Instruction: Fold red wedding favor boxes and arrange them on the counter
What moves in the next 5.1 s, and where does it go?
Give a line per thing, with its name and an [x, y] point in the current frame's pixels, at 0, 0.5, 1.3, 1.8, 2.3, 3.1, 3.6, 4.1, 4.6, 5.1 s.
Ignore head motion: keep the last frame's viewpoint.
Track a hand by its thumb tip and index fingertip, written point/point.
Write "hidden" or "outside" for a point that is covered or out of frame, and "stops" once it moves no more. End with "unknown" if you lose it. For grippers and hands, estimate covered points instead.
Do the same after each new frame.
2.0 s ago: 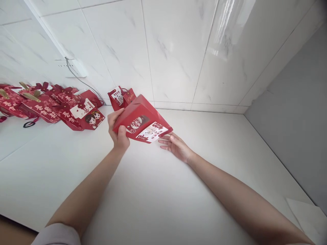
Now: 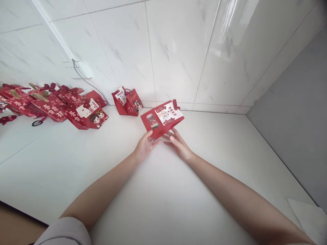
red favor box with white label and window: [162, 119] [162, 137] [164, 123] [163, 126] [163, 132] [164, 125] [164, 125] [163, 126] [173, 130] [175, 132]
right hand: [171, 135]/[169, 125] [168, 143]/[168, 127] [172, 135]/[168, 132] [174, 135]/[174, 135] [171, 135]/[171, 134] [175, 130]/[175, 136] [176, 131]/[175, 136] [174, 131]/[173, 137] [174, 135]/[176, 124] [182, 119]/[180, 113]

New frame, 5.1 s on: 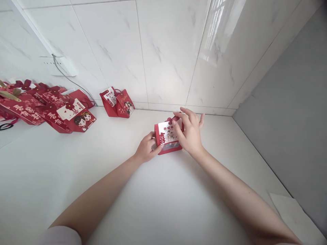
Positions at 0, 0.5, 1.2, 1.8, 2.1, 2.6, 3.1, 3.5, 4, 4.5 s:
red favor box with white label and window: [169, 135] [169, 135] [169, 135] [167, 137] [167, 137] [170, 139] [170, 140] [169, 142] [166, 152] [165, 152]
left hand: [162, 145]/[164, 142] [160, 142]/[163, 138] [161, 142]/[164, 139] [164, 146]/[164, 139] [164, 146]/[164, 139] [164, 148]/[164, 141] [165, 149]/[165, 142] [161, 145]/[156, 133] [169, 143]/[166, 143] [165, 142]/[162, 141]
right hand: [175, 122]/[173, 116] [177, 124]/[184, 120] [178, 129]/[185, 122] [175, 131]/[170, 123] [174, 131]/[169, 123] [173, 127]/[172, 130] [172, 130]/[176, 133] [171, 131]/[172, 135] [170, 140]/[169, 142] [166, 137]/[168, 137]

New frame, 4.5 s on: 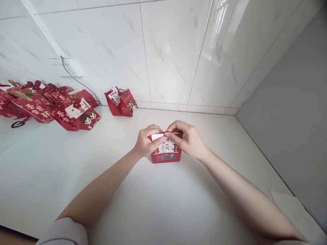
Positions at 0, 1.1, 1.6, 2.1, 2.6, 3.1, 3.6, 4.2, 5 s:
red favor box with white label and window: [166, 148] [164, 125] [163, 125] [163, 128] [162, 127] [163, 125] [164, 127] [162, 126] [159, 125]
left hand: [167, 139]/[164, 138] [153, 129]/[157, 124] [153, 128]/[156, 123] [155, 131]/[158, 123] [156, 130]/[156, 126] [155, 132]/[152, 124] [156, 132]/[154, 126] [149, 127]/[151, 129] [149, 127]/[151, 130]
right hand: [168, 133]/[169, 133] [171, 133]/[169, 125] [170, 137]/[171, 121] [173, 131]/[167, 130] [171, 135]/[167, 128] [171, 138]/[176, 119] [169, 139]/[173, 124] [168, 144]/[163, 141] [169, 140]/[171, 129]

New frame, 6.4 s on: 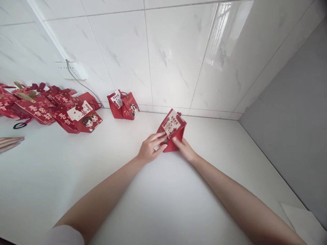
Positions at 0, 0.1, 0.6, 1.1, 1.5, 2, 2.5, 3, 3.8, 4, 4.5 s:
red favor box with white label and window: [171, 130] [175, 133] [174, 135] [176, 134] [175, 134] [169, 127] [168, 125] [157, 123] [168, 127] [165, 127] [167, 135]
left hand: [165, 146]/[169, 139] [169, 149]/[172, 140] [172, 154]/[166, 134] [170, 150]/[160, 127] [169, 149]/[159, 126] [151, 132]/[157, 132] [162, 139]/[151, 123] [150, 129]/[158, 131] [154, 131]/[158, 132] [157, 133]/[157, 131] [157, 132]/[158, 128]
right hand: [174, 136]/[171, 128] [181, 130]/[172, 129] [182, 130]/[173, 131] [181, 130]/[172, 128] [181, 129]/[172, 127] [177, 132]/[170, 133] [177, 131]/[171, 135] [166, 149]/[163, 134] [173, 138]/[176, 138] [172, 140]/[175, 136] [179, 131]/[181, 124]

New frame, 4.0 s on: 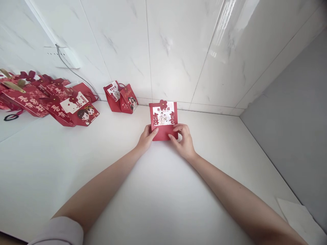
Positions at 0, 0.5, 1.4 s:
red favor box with white label and window: [164, 122] [166, 130] [162, 131]
right hand: [172, 135]/[175, 131] [179, 126]/[181, 119] [167, 145]/[168, 129]

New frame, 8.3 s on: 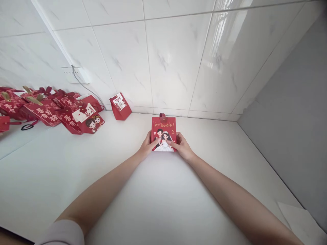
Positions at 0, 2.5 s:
right hand: [168, 142]/[171, 136] [167, 146]/[172, 128]

